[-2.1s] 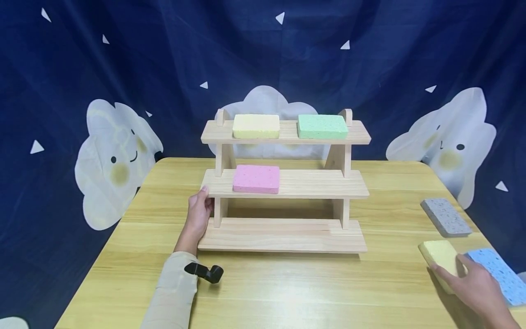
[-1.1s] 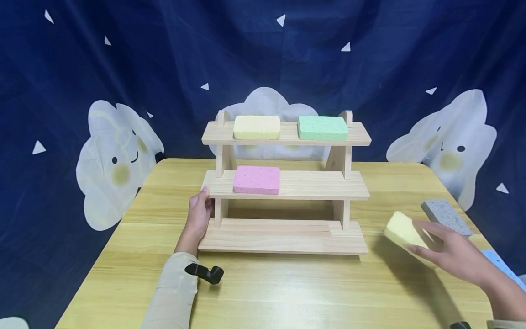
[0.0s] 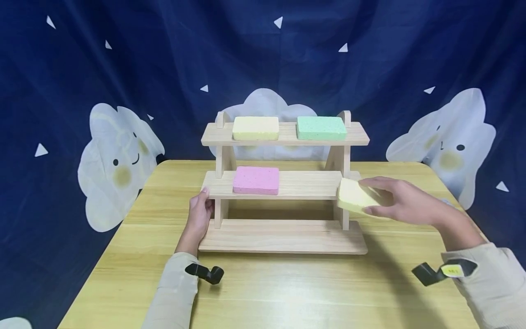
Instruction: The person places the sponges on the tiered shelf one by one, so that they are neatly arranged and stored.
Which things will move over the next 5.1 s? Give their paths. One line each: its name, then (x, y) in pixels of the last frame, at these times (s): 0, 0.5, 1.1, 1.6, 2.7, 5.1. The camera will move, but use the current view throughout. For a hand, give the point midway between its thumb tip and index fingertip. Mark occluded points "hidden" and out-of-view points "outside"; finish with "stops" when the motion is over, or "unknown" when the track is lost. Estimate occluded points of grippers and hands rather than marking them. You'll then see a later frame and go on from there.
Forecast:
yellow sponge: (363, 198) (330, 182) (322, 181) stops
right hand: (361, 198) (327, 181) (318, 180) (318, 180) (382, 184) unknown

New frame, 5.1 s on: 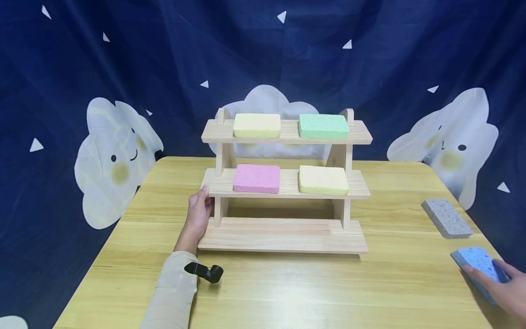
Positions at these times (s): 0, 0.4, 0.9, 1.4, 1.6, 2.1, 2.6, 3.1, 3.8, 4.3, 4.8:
blue speckled sponge: hidden (465, 258) (433, 241) (399, 233) (385, 233) (341, 230) (303, 231) (274, 231) (256, 231) stops

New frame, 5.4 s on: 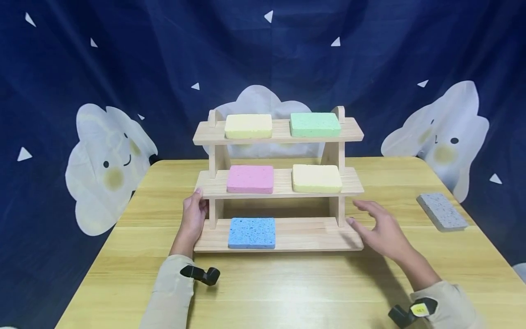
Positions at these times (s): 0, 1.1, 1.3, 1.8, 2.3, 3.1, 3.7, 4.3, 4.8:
gray speckled sponge: (442, 211) (442, 211) (439, 211) (439, 210) (438, 211) (413, 202) (382, 211) (361, 215) (360, 211)
right hand: (351, 211) (447, 208) (456, 212) (451, 215) (448, 217) (426, 210) (397, 220) (376, 223) (373, 219)

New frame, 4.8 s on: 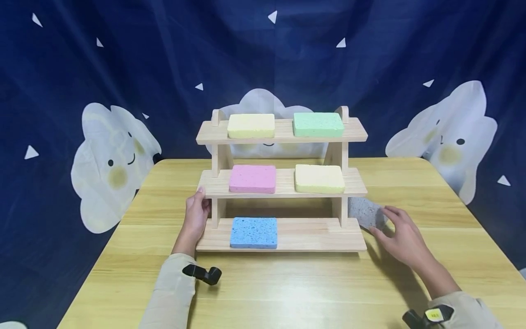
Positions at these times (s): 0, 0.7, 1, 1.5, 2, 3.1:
gray speckled sponge: (362, 212) (363, 214) (363, 214) (378, 219) (390, 227) (321, 232)
right hand: (377, 221) (372, 222) (375, 223) (389, 227) (402, 237) (334, 234)

